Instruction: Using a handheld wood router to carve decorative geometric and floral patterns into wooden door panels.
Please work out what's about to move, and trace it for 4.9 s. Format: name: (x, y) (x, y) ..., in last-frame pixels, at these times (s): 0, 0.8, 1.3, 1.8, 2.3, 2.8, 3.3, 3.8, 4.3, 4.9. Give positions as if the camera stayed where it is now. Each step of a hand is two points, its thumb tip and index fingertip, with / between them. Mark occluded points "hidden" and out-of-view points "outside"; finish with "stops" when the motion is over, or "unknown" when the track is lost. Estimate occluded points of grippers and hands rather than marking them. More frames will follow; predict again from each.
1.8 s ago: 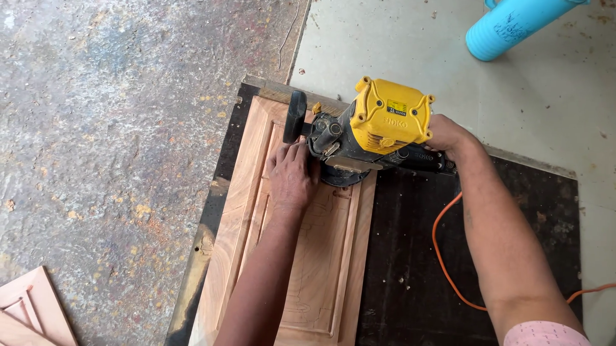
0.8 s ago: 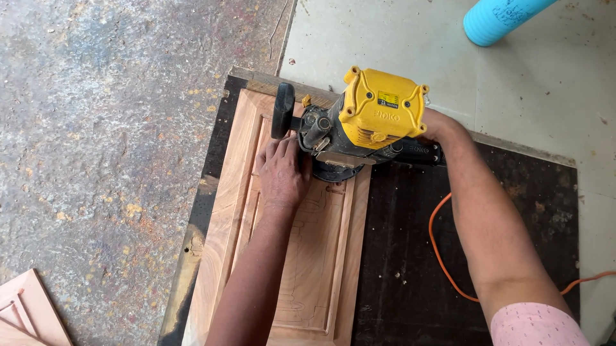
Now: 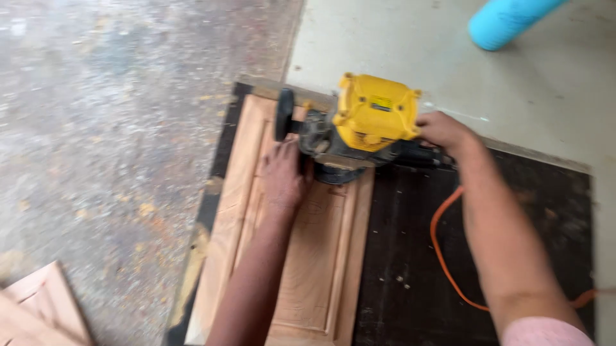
left hand: (309, 159)/(300, 140) (301, 156)/(289, 142) (298, 160)/(290, 149) (296, 166)/(288, 153) (297, 166)/(288, 152) (299, 165)/(291, 152) (299, 167)/(289, 152) (307, 172)/(292, 150) (309, 171)/(299, 156) (304, 171)/(298, 153)
right hand: (409, 133)/(404, 134) (404, 130)/(396, 128) (399, 126)/(394, 121) (397, 125)/(393, 115) (416, 123)/(412, 110) (413, 113)/(412, 101) (399, 127)/(402, 112) (396, 172)/(406, 141) (394, 168)/(401, 144) (398, 170)/(406, 142)

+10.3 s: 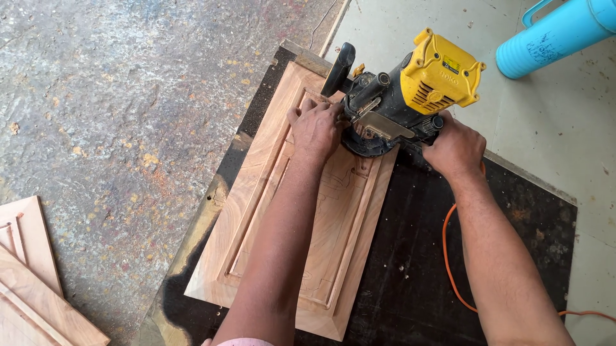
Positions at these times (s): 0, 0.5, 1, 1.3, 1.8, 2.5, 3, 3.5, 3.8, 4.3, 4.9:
yellow and black wood router: (398, 96) (397, 95) (398, 96) (399, 96) (402, 100) (404, 107) (402, 111) (405, 113) (403, 101) (401, 96) (402, 93)
left hand: (344, 121)/(342, 112) (344, 120)/(341, 112) (347, 122)/(341, 110) (349, 122)/(340, 112) (345, 124)/(340, 111) (342, 133)/(341, 112) (340, 136)/(339, 121) (340, 138)/(340, 121) (341, 127)/(342, 106) (344, 122)/(340, 106) (340, 121)/(341, 105)
right hand: (425, 138)/(437, 120) (425, 139)/(438, 119) (425, 137)/(437, 118) (423, 136)/(438, 118) (421, 142)/(439, 121) (420, 149)/(438, 126) (420, 154)/(436, 132) (422, 153)/(438, 135) (422, 143)/(438, 124) (423, 138)/(437, 120) (421, 138)/(436, 117)

